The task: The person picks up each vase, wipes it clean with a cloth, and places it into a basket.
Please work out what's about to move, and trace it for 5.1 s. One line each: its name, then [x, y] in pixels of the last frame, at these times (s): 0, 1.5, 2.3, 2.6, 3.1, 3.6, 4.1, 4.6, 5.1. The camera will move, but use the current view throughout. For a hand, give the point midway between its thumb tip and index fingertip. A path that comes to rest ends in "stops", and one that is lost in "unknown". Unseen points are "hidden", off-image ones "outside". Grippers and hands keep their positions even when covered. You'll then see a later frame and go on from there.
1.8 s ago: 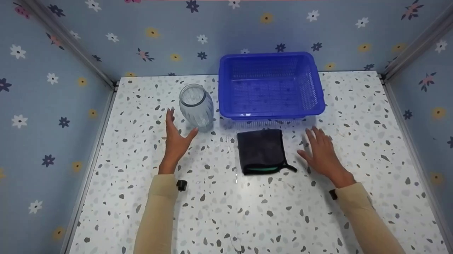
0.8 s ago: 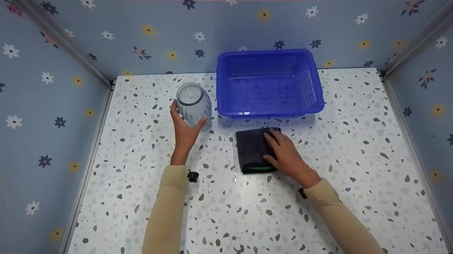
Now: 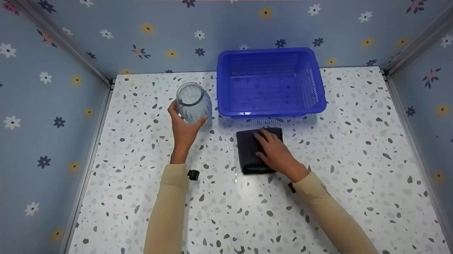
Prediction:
clear ribbed glass vase: [194, 104] [203, 114] [215, 124] [222, 127] [233, 130] [239, 132] stops
dark grey cloth: [260, 150] [256, 146] [255, 142] [256, 141] [255, 139] [260, 139] stops
left hand: [187, 104] [196, 115] [207, 125] [213, 129] [223, 132] [231, 134] [230, 129] stops
right hand: [250, 139] [252, 131] [252, 132] [251, 132] [251, 131] [255, 127] stops

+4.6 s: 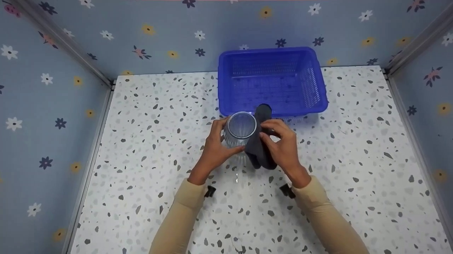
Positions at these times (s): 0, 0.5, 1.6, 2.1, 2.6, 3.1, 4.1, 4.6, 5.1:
dark grey cloth: [260, 139] [261, 141] [260, 150] [261, 153] [262, 146] [262, 140] [261, 149] [261, 153] [263, 145]
right hand: [254, 126] [254, 126] [256, 136] [254, 139] [259, 132] [255, 127] [257, 135] [254, 139] [259, 131]

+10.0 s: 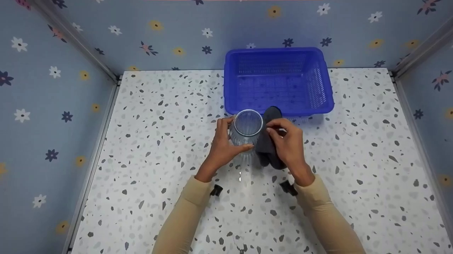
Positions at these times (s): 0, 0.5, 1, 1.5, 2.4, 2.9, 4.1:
dark grey cloth: [268, 139] [268, 139] [268, 143] [266, 151] [269, 142] [269, 139] [266, 152]
right hand: [262, 124] [260, 124] [263, 128] [260, 137] [264, 127] [261, 123] [259, 138]

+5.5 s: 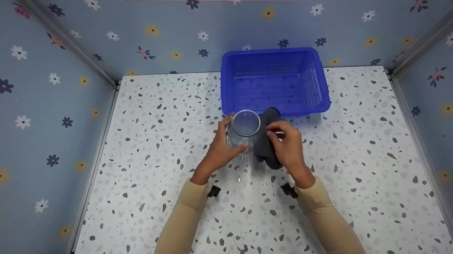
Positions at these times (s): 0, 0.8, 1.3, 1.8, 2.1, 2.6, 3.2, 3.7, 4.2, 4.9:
dark grey cloth: [266, 140] [265, 139] [266, 143] [265, 149] [264, 151] [265, 146] [265, 141] [266, 143] [265, 151] [266, 144]
right hand: [262, 126] [257, 126] [260, 130] [259, 137] [257, 140] [261, 132] [256, 127] [260, 130] [257, 141] [261, 131]

